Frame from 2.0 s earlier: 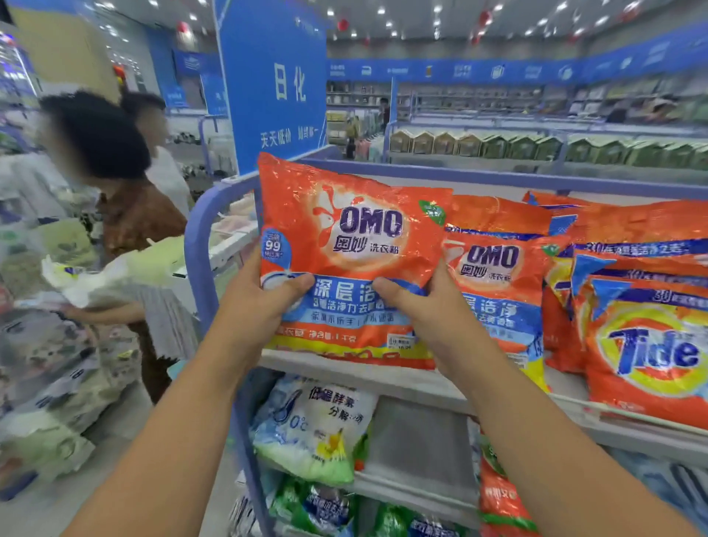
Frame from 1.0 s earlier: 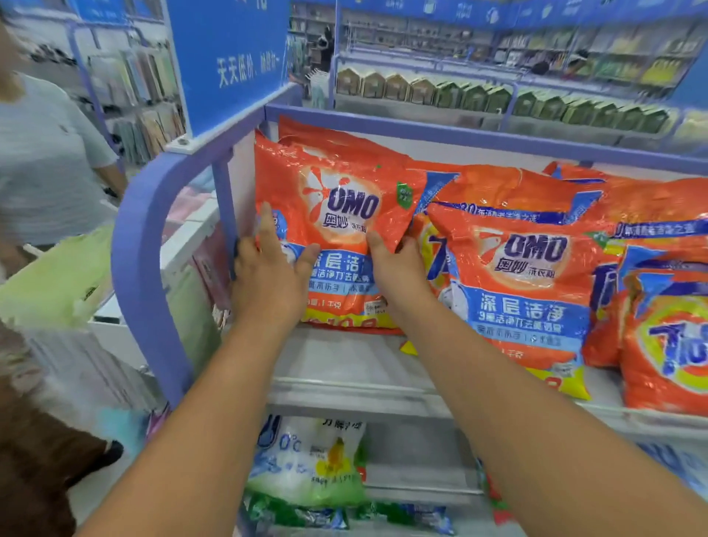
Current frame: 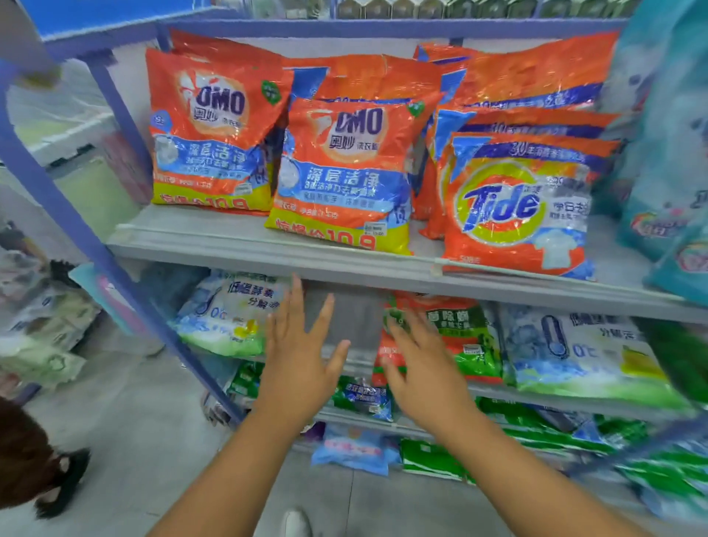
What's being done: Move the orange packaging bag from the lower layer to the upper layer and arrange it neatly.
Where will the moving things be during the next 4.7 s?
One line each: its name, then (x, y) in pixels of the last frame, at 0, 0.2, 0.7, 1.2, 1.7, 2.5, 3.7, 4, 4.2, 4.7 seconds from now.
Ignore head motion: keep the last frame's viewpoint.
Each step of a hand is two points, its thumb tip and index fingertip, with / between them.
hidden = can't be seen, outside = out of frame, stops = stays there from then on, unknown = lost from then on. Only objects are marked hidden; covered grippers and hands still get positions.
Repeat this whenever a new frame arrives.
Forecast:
orange and green OMO detergent bag: (442, 338) (442, 338) (428, 338) (385, 336) (316, 325) (302, 306) (302, 306) (302, 306) (302, 306) hidden
white and green 0°C detergent bag: (230, 313) (230, 313) (230, 313) (230, 313) (224, 310) (244, 319) (256, 337) (253, 340) (255, 337) (368, 351)
left hand: (346, 339)/(329, 293) (380, 350)/(360, 312) (406, 340)/(387, 333) (355, 341)/(350, 320) (259, 313)/(258, 309) (224, 318)/(207, 294) (233, 322)/(234, 327) (232, 315)/(234, 319) (228, 308)/(240, 316) (345, 319)/(337, 323)
right hand: (381, 354)/(388, 311) (433, 350)/(447, 317) (445, 339)/(476, 335) (403, 339)/(408, 323) (348, 317)/(364, 324) (243, 313)/(287, 308) (273, 309)/(291, 320) (270, 309)/(287, 314) (279, 296)/(304, 298) (402, 310)/(426, 313)

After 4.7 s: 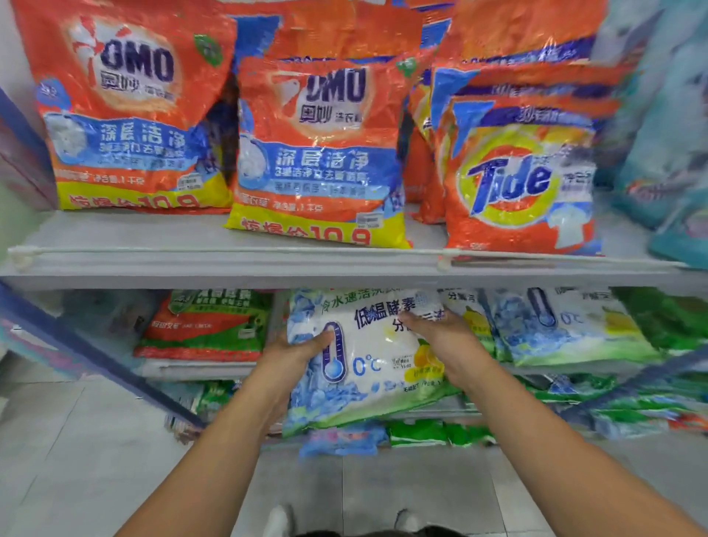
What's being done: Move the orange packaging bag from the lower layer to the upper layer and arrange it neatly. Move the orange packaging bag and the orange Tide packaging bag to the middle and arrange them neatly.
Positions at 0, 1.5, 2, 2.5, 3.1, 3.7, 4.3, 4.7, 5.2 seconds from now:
orange and green OMO detergent bag: hidden (349, 340) (319, 338) (270, 350) (288, 363) (210, 321) (190, 323) (193, 329) (185, 326)
white and green 0°C detergent bag: (365, 357) (449, 327) (442, 319) stops
left hand: (338, 327)/(324, 328) (338, 345)/(308, 328) (302, 348)/(289, 347) (241, 350)/(244, 344) (265, 364)/(263, 357) (190, 306)/(188, 290) (186, 326)/(161, 302) (206, 322)/(201, 291) (207, 332)/(197, 298)
right hand: (400, 307)/(420, 304) (447, 314)/(448, 311) (344, 339)/(374, 320) (321, 352)/(329, 343) (307, 362)/(333, 343) (264, 305)/(274, 302) (230, 309)/(236, 296) (230, 282)/(232, 291) (232, 280)/(241, 280)

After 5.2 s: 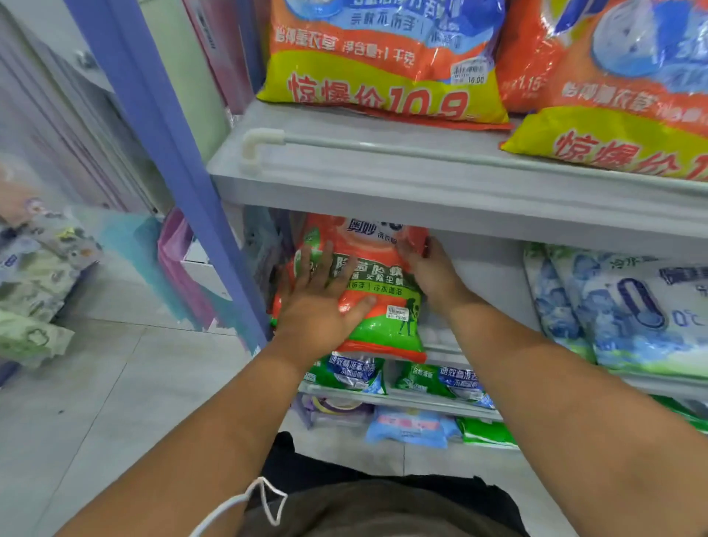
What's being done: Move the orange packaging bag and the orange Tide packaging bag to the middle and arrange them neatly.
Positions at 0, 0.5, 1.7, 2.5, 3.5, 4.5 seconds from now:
orange and blue OMO detergent bag: (636, 94) (636, 94) (636, 94) (636, 96) (676, 89) (527, 55)
orange and green OMO detergent bag: (360, 286) (360, 273) (389, 285) stops
left hand: (372, 296)/(352, 253) (381, 292)/(359, 246) (679, 304)/(604, 226) outside outside outside
right hand: (394, 236)/(398, 238) (406, 218)/(414, 216) (666, 343)/(622, 267) outside outside outside

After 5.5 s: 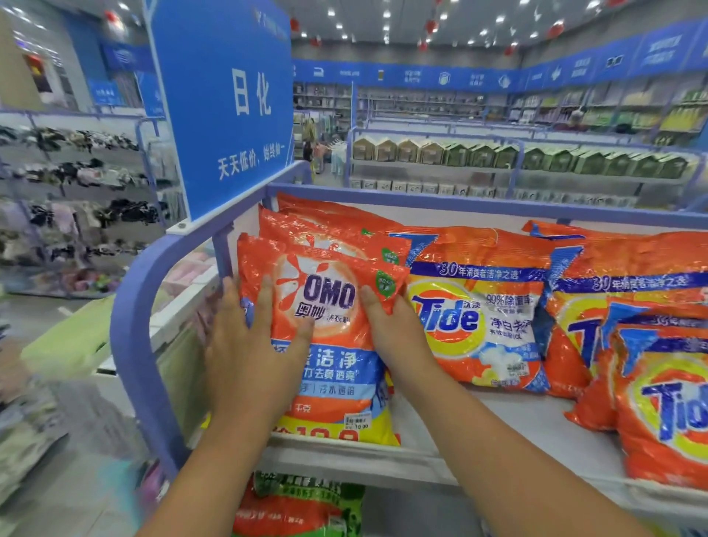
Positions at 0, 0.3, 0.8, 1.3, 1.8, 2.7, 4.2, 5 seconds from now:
orange and blue OMO detergent bag: (321, 338) (305, 341) stops
pair of small orange Tide bags: (662, 401) (662, 401) (682, 403) (686, 410) (603, 392) (663, 403) outside outside
large orange Tide bag: (470, 310) (470, 310) (470, 310) (470, 310) (470, 310) (470, 310) (477, 292) outside
left hand: (309, 315)/(261, 269) (425, 350)/(403, 302) (682, 382)/(604, 336) (655, 376)/(637, 345) (544, 337)/(553, 325) (570, 351)/(552, 351) (460, 320)/(430, 302) outside/(704, 317)
right hand: (362, 284)/(364, 283) (457, 325)/(455, 317) outside outside (632, 357)/(651, 341) (678, 346)/outside (522, 278)/(524, 266) outside

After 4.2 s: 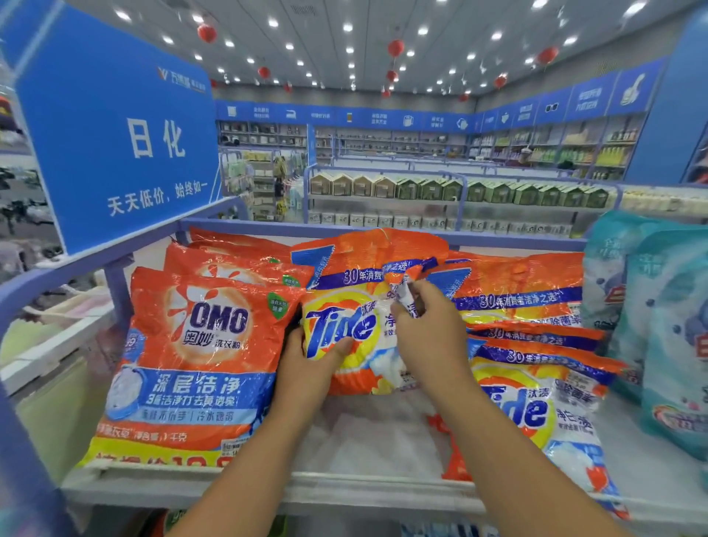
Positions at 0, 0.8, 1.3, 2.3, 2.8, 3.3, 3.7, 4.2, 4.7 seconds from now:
pair of small orange Tide bags: (533, 415) (533, 415) (497, 419) (364, 339) (352, 353) (352, 353) (352, 353) (367, 345) (364, 351)
large orange Tide bag: (363, 313) (577, 358) (604, 359) (540, 381) (514, 374) (522, 367) (518, 364) (528, 367) (528, 367)
left hand: (349, 341)/(327, 326) (570, 356)/(535, 327) (488, 361)/(459, 345) (329, 294)/(332, 296) (495, 354)/(430, 317) (537, 385)/(466, 333) (520, 395)/(462, 341) (379, 374)/(342, 318) (335, 302)/(313, 300)
right hand: (394, 299)/(395, 288) (604, 376)/(612, 361) (659, 365)/(663, 365) (581, 377)/(586, 375) (580, 351)/(575, 352) (583, 350)/(575, 360) (572, 363)/(593, 355) (381, 374)/(392, 331) (391, 306)/(417, 284)

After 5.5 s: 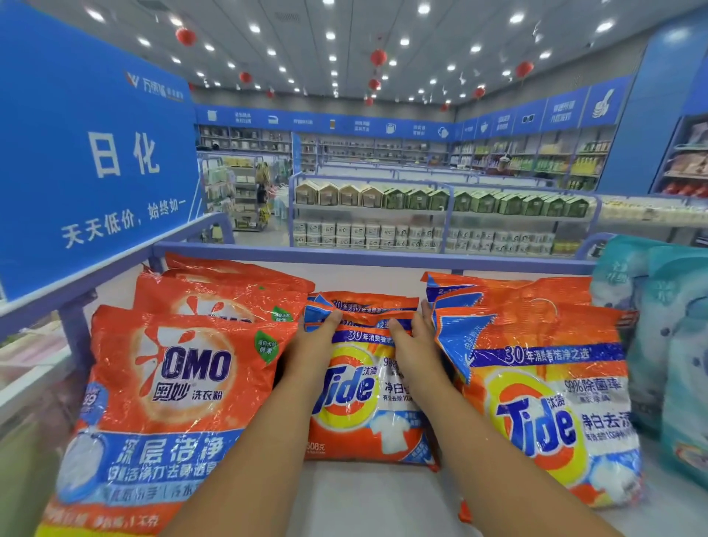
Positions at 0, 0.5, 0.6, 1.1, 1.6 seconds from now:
pair of small orange Tide bags: (365, 387) (364, 387) (367, 388) (369, 390) (331, 403)
left hand: (340, 308)/(330, 312) (315, 301)/(322, 330) (323, 300)/(321, 319) (345, 373)/(315, 338) (160, 419)/(153, 368)
right hand: (396, 320)/(413, 301) (406, 311)/(417, 297) (407, 309)/(417, 302) (403, 349)/(429, 328) (174, 435)/(232, 362)

